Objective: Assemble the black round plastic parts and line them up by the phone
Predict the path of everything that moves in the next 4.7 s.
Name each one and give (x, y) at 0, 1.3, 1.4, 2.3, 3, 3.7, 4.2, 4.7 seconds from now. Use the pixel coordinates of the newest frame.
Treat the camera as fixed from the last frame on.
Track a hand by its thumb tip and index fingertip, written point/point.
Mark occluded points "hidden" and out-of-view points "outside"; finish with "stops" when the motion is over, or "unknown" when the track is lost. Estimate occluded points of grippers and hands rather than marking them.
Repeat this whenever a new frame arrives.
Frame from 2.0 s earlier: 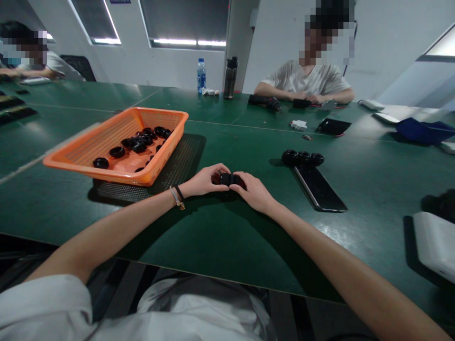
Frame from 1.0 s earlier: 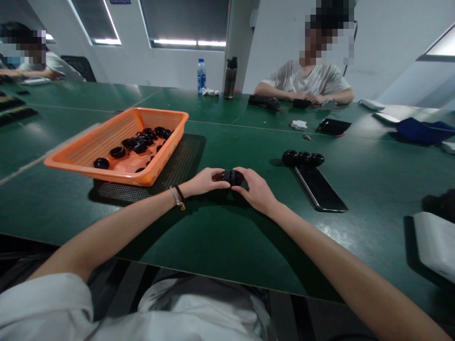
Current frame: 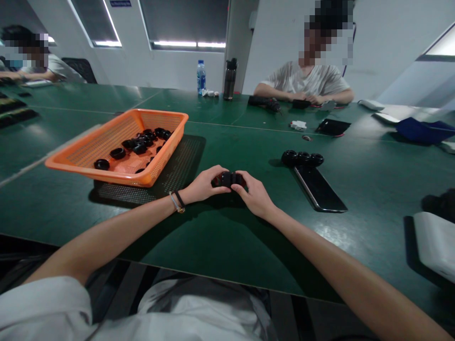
left hand: (231, 191)/(230, 177) (230, 184)/(228, 184) (231, 185)/(229, 182) (232, 187)/(229, 179) (233, 185)/(229, 186) (233, 186)/(231, 180) (232, 185)/(230, 181) (239, 192)/(236, 190)
right hand: (232, 184)/(231, 177) (232, 187)/(231, 175) (231, 187)/(231, 175) (231, 182)/(229, 175) (232, 187)/(231, 174) (232, 183)/(231, 175) (233, 181)/(232, 177) (246, 179)/(240, 186)

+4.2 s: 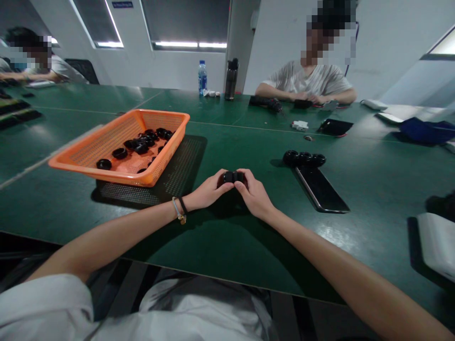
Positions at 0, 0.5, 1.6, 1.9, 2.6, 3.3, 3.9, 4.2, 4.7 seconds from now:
left hand: (233, 185)/(232, 181) (240, 192)/(237, 190) (233, 181)/(230, 184) (233, 184)/(233, 184) (234, 190)/(231, 180) (234, 183)/(233, 185) (234, 189)/(233, 178) (235, 189)/(233, 178) (233, 179)/(230, 186)
right hand: (234, 181)/(234, 177) (247, 179)/(241, 186) (232, 185)/(231, 173) (233, 188)/(231, 175) (234, 183)/(231, 179) (236, 187)/(233, 174) (237, 181)/(233, 177) (236, 180)/(233, 177) (234, 186)/(232, 173)

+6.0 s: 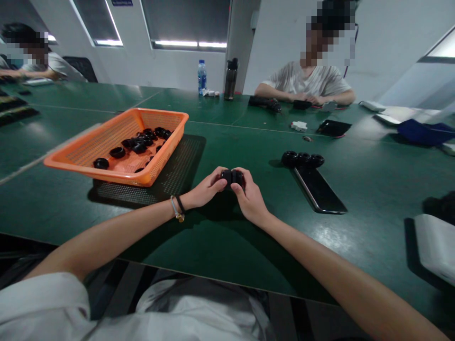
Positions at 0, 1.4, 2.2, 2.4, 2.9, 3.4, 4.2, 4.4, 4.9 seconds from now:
left hand: (231, 180)/(230, 180) (230, 190)/(230, 179) (231, 179)/(227, 184) (232, 181)/(229, 185) (232, 188)/(231, 179) (233, 186)/(231, 176) (233, 181)/(232, 183) (233, 181)/(232, 180) (234, 190)/(232, 178)

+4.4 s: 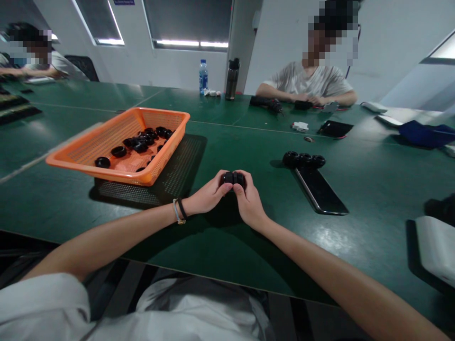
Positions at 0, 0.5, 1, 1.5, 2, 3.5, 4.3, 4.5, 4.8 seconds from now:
left hand: (233, 181)/(233, 180) (234, 190)/(233, 178) (232, 180)/(233, 176) (231, 179)/(233, 179) (232, 183)/(234, 178) (226, 172)/(229, 188) (232, 172)/(230, 167) (233, 175)/(233, 164) (233, 179)/(231, 162)
right hand: (234, 182)/(232, 175) (237, 180)/(230, 180) (233, 184)/(232, 175) (231, 189)/(230, 172) (234, 187)/(232, 175) (242, 177)/(238, 185) (236, 175)/(234, 169) (231, 180)/(233, 164) (232, 181)/(234, 166)

